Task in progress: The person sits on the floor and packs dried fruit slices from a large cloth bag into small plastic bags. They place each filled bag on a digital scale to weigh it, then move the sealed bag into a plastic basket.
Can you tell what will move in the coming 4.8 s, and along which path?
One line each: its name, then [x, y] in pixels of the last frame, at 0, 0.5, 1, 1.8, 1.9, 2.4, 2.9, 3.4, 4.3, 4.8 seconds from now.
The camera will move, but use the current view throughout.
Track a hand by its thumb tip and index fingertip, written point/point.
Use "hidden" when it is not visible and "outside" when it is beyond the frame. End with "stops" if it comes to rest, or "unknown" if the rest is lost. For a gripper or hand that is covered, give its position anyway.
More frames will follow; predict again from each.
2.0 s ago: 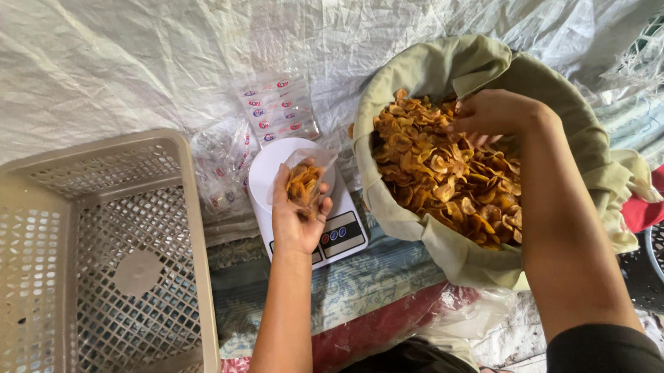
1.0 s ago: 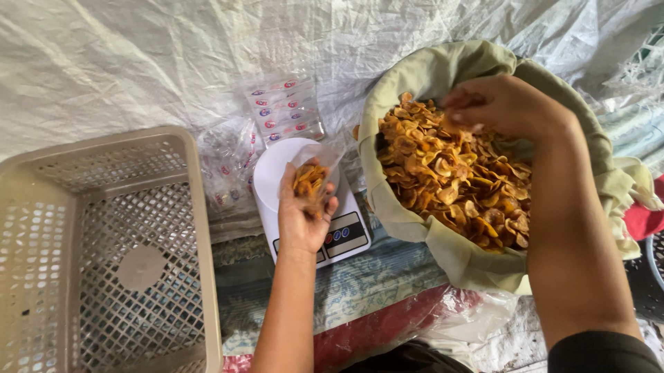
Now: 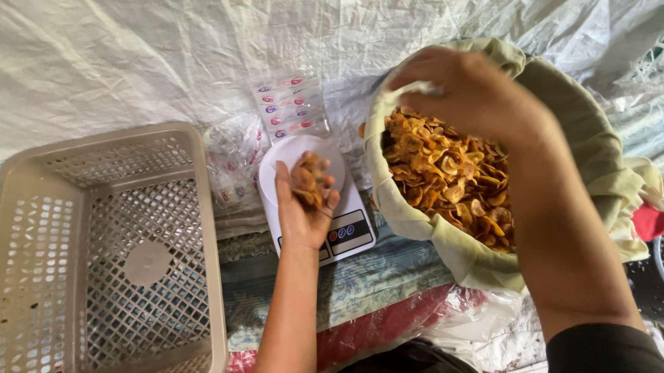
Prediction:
right hand: [397, 104]/[390, 88] [472, 132]/[470, 118] [502, 107]/[503, 94] [510, 132]/[501, 117] [509, 134]/[500, 117] [502, 133]/[497, 116] [497, 128]/[491, 123] [476, 125]/[484, 120] [444, 130]/[427, 129] [435, 138]/[424, 111]

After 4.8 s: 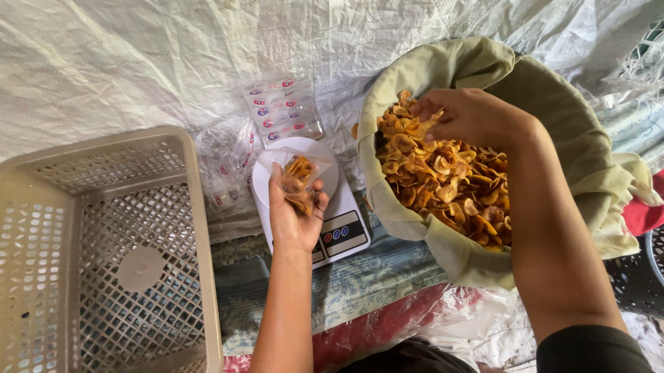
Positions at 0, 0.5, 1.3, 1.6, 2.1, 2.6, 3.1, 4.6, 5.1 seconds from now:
small clear plastic bag of dried fruit slices: [299, 181] [305, 183] [300, 184] [305, 183] [313, 183] [326, 190] [311, 181] stops
pinch of dried fruit slices: [426, 124] [323, 164] hidden hidden hidden hidden hidden hidden hidden
pinch of dried fruit slices: hidden hidden hidden [390, 161] [384, 114] [317, 172] hidden hidden hidden
left hand: [273, 167]/[300, 161] [278, 169]/[302, 165] [264, 171]/[300, 157] [276, 167]/[306, 158] [285, 169]/[311, 160] [299, 169]/[322, 166] [283, 168]/[313, 157] stops
right hand: [427, 138]/[416, 110] [338, 162]/[329, 150] [347, 138]/[338, 128] [394, 175]/[382, 159] [392, 116]/[388, 109] [324, 169]/[318, 168] [393, 131]/[386, 121] [404, 146]/[403, 134] [425, 106]/[419, 92]

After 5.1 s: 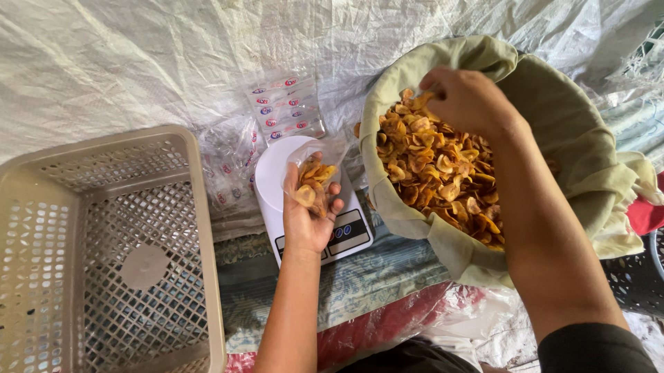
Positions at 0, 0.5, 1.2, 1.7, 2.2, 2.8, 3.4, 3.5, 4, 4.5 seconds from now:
small clear plastic bag of dried fruit slices: [314, 179] [316, 179] [324, 185] [293, 168] [290, 158] [278, 140] [286, 157] [287, 157] [291, 161] [291, 162]
left hand: [289, 167]/[318, 157] [291, 166]/[319, 158] [294, 166]/[319, 158] [267, 172]/[280, 152] [291, 178]/[253, 140] [266, 168]/[235, 148] [301, 172]/[265, 148] [285, 172]/[255, 146] [275, 173]/[252, 149] [217, 174]/[222, 160]
right hand: [428, 105]/[423, 91] [429, 122]/[433, 116] [356, 163]/[352, 152] [309, 184]/[292, 155] [298, 131]/[294, 120] [291, 124]/[292, 121] [314, 177]/[303, 166] [315, 177]/[307, 170] [331, 191]/[310, 183] [386, 114]/[377, 98]

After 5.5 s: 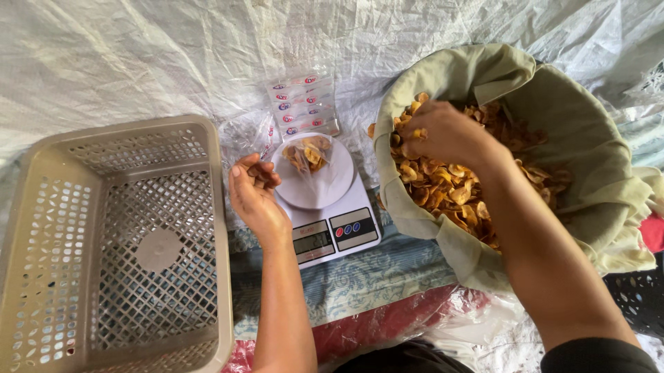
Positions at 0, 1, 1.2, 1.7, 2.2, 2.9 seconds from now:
left hand: [236, 169]/[255, 159] [234, 169]/[255, 159] [236, 168]/[258, 159] [240, 167]/[259, 158] [291, 169]/[298, 163] [280, 166]/[289, 164]
right hand: [406, 150]/[407, 135] [440, 131]/[442, 123] [466, 160]/[463, 141] [461, 153]/[464, 143] [469, 146]/[458, 144] [448, 125]/[453, 123]

